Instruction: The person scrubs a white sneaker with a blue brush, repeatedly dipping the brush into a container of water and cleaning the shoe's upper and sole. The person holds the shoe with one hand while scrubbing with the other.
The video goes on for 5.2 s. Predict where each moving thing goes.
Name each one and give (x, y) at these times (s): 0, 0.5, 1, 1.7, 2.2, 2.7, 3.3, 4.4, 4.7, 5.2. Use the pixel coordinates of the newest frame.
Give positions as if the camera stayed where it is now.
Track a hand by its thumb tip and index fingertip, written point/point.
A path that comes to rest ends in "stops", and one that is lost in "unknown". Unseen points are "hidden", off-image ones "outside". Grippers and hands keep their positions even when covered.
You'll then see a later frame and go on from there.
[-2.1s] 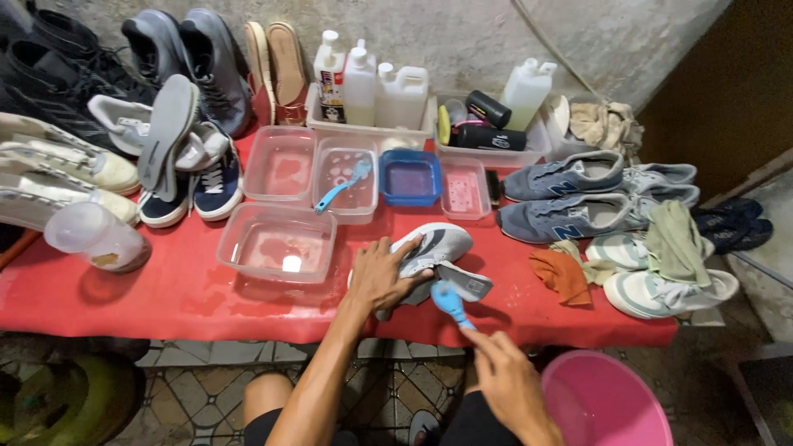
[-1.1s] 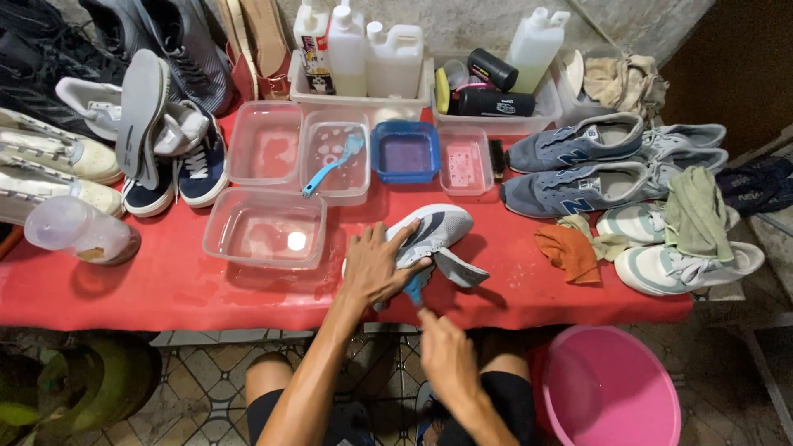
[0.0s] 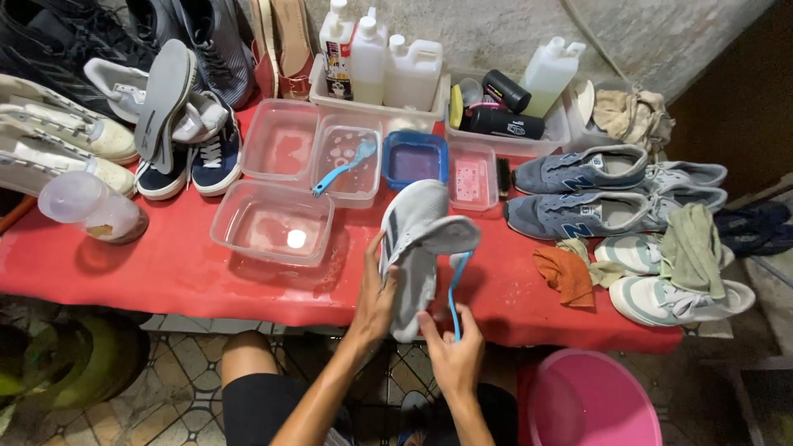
white and gray sneaker: (414, 258) (403, 313) (385, 297) (393, 287) (393, 283) (392, 274) (373, 268) (375, 273) (373, 273) (373, 264)
blue scrub brush: (452, 295) (436, 295) (410, 288) (359, 186) (296, 167) (298, 167) (424, 252) (414, 289) (418, 292) (423, 276)
left hand: (394, 269)/(383, 233) (372, 276)/(328, 243) (397, 306)/(395, 259) (409, 308)/(423, 259) (413, 278)/(410, 275) (415, 284)/(399, 270) (397, 274)/(395, 226) (399, 283)/(406, 235) stops
right hand: (419, 317)/(436, 310) (440, 333)/(445, 342) (418, 297)/(406, 291) (388, 207)/(369, 190) (312, 164)/(312, 171) (322, 160)/(315, 159) (437, 278)/(428, 255) (417, 312)/(410, 300) (419, 314)/(410, 301) (424, 311)/(420, 300)

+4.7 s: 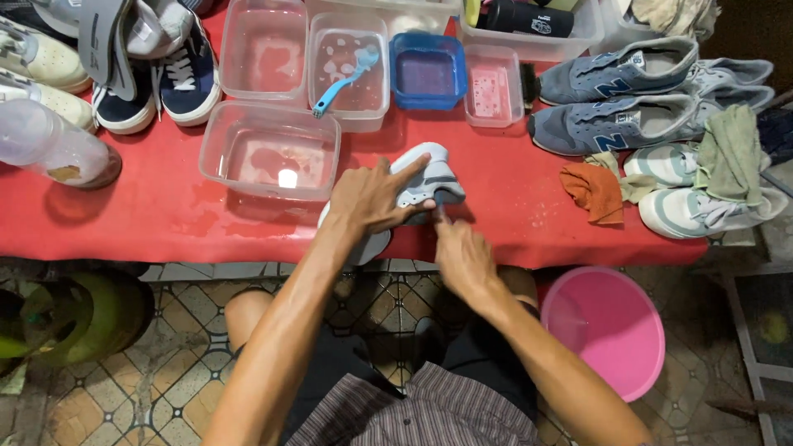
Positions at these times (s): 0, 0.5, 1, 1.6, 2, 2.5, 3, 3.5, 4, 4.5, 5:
white and gray sneaker: (396, 198) (395, 188) (398, 187) (403, 194) (404, 195) (402, 192) (404, 188) (404, 187) (405, 185) (399, 187) (401, 194)
blue scrub brush: (442, 217) (445, 200) (435, 209) (422, 237) (431, 223) (418, 237) (429, 214) (421, 231) (441, 193) (432, 210) (460, 246)
left hand: (427, 203)/(429, 151) (421, 206)/(430, 151) (428, 199)/(426, 152) (434, 208)/(433, 158) (432, 208)/(433, 157) (430, 204)/(428, 154) (433, 200)/(429, 147) (431, 193)/(426, 148) (429, 191)/(422, 148) (429, 193)/(423, 147) (399, 213)/(424, 155)
right hand: (446, 240)/(433, 227) (449, 237)/(443, 226) (443, 232)/(434, 220) (432, 259)/(425, 241) (434, 248)/(429, 239) (427, 267)/(424, 240) (430, 244)/(426, 229) (426, 264)/(421, 238) (441, 222)/(439, 195) (435, 233)/(430, 219) (450, 208)/(439, 215)

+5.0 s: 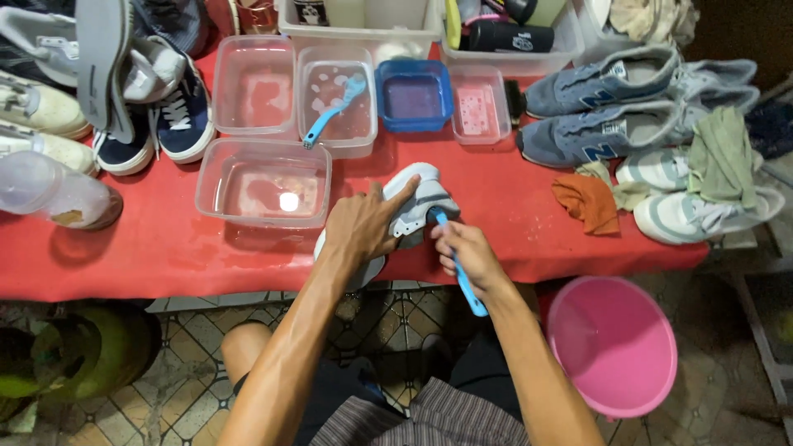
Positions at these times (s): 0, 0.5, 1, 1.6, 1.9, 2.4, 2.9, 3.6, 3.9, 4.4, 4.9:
white and gray sneaker: (396, 218) (390, 221) (393, 224) (390, 224) (390, 223) (392, 224) (404, 228) (401, 225) (393, 226) (389, 235) (397, 232)
blue scrub brush: (460, 265) (469, 285) (456, 250) (456, 269) (457, 264) (458, 268) (478, 157) (396, 96) (395, 127) (396, 143) (458, 108)
left hand: (396, 237)/(417, 179) (372, 226)/(420, 188) (402, 241)/(425, 187) (421, 241)/(429, 187) (423, 244)/(428, 190) (422, 249)/(430, 190) (422, 252)/(435, 191) (419, 248)/(430, 188) (416, 248)/(414, 205) (410, 251)/(423, 195) (432, 257)/(431, 194)
right hand: (447, 228)/(437, 236) (467, 252)/(466, 262) (449, 247)/(444, 245) (434, 274)/(429, 275) (429, 279)/(420, 272) (430, 281)/(419, 272) (477, 168)/(481, 181) (385, 102)/(388, 101) (378, 129)/(376, 127) (405, 138)/(378, 125) (453, 105)/(450, 109)

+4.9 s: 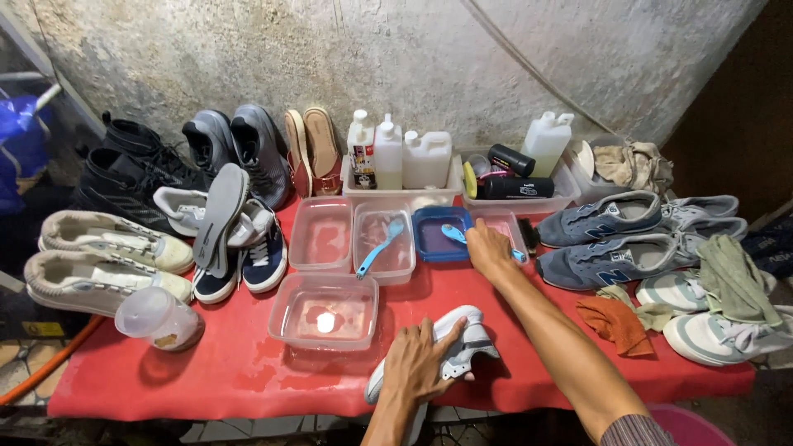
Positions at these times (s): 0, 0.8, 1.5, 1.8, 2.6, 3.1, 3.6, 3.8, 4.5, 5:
white and gray sneaker: (436, 354) (430, 343) (430, 341) (429, 338) (432, 334) (429, 340) stops
blue scrub brush: (481, 243) (475, 264) (477, 344) (470, 354) (464, 358) (464, 366) (470, 370) (461, 385) (464, 380) (474, 360)
left hand: (471, 379)/(465, 318) (459, 348)/(456, 303) (458, 351)/(455, 303) (460, 348)/(454, 302) (455, 340)/(450, 301) (459, 348)/(455, 307) (460, 358)/(459, 312) stops
right hand: (477, 240)/(474, 243) (483, 277)/(472, 254) (482, 368)/(472, 352) (474, 379)/(468, 366) (477, 366)/(468, 354) (486, 381)/(471, 362) (485, 385)/(471, 369) (485, 399)/(471, 385) (481, 410)/(466, 381) (478, 394)/(470, 379)

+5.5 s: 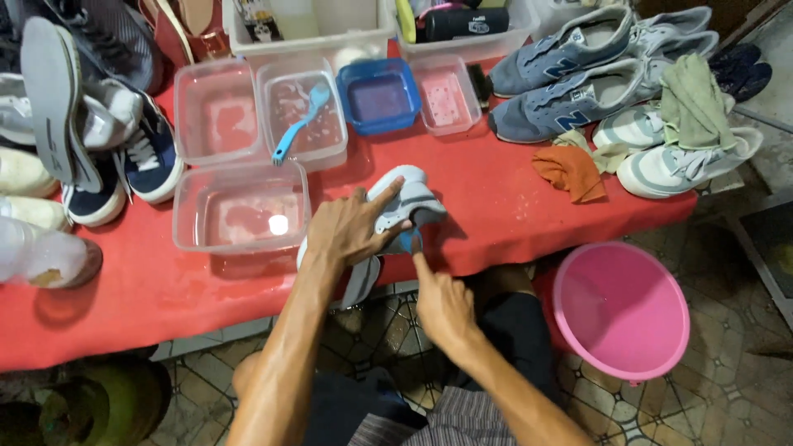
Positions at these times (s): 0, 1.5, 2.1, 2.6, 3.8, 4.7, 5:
blue scrub brush: (416, 248) (416, 239) (421, 216) (412, 234) (421, 223) (409, 250) (415, 245)
left hand: (408, 228)/(403, 180) (403, 215)/(394, 172) (401, 213)/(396, 173) (402, 211)/(396, 174) (406, 223)/(401, 174) (406, 219)/(397, 172) (402, 212)/(391, 169)
right hand: (430, 283)/(420, 253) (429, 271)/(418, 239) (428, 250)/(418, 219) (430, 256)/(415, 237) (428, 257)/(427, 258) (419, 278)/(414, 257) (429, 267)/(416, 243)

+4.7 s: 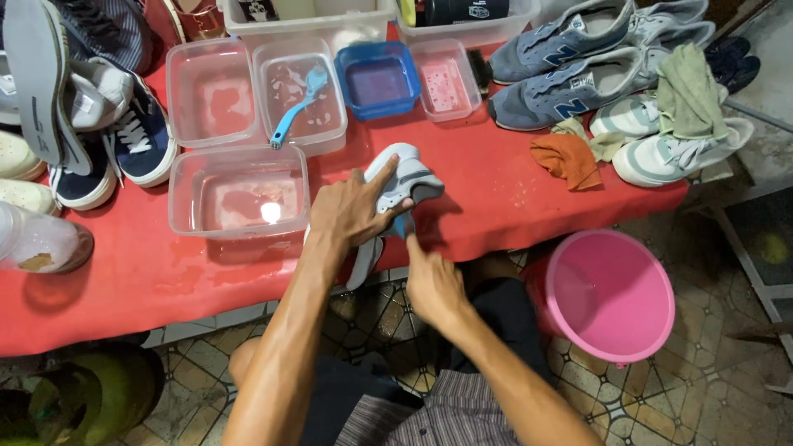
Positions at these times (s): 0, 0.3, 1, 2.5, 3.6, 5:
blue scrub brush: (409, 234) (415, 229) (415, 221) (410, 229) (423, 182) (425, 185)
left hand: (408, 202)/(398, 155) (403, 195)/(392, 152) (406, 195)/(396, 151) (403, 189)/(395, 151) (409, 185)/(393, 150) (406, 195)/(394, 149)
right hand: (419, 261)/(413, 241) (429, 250)/(415, 227) (419, 233)/(413, 224) (431, 254)/(411, 238) (435, 209)/(419, 187) (433, 213)/(426, 202)

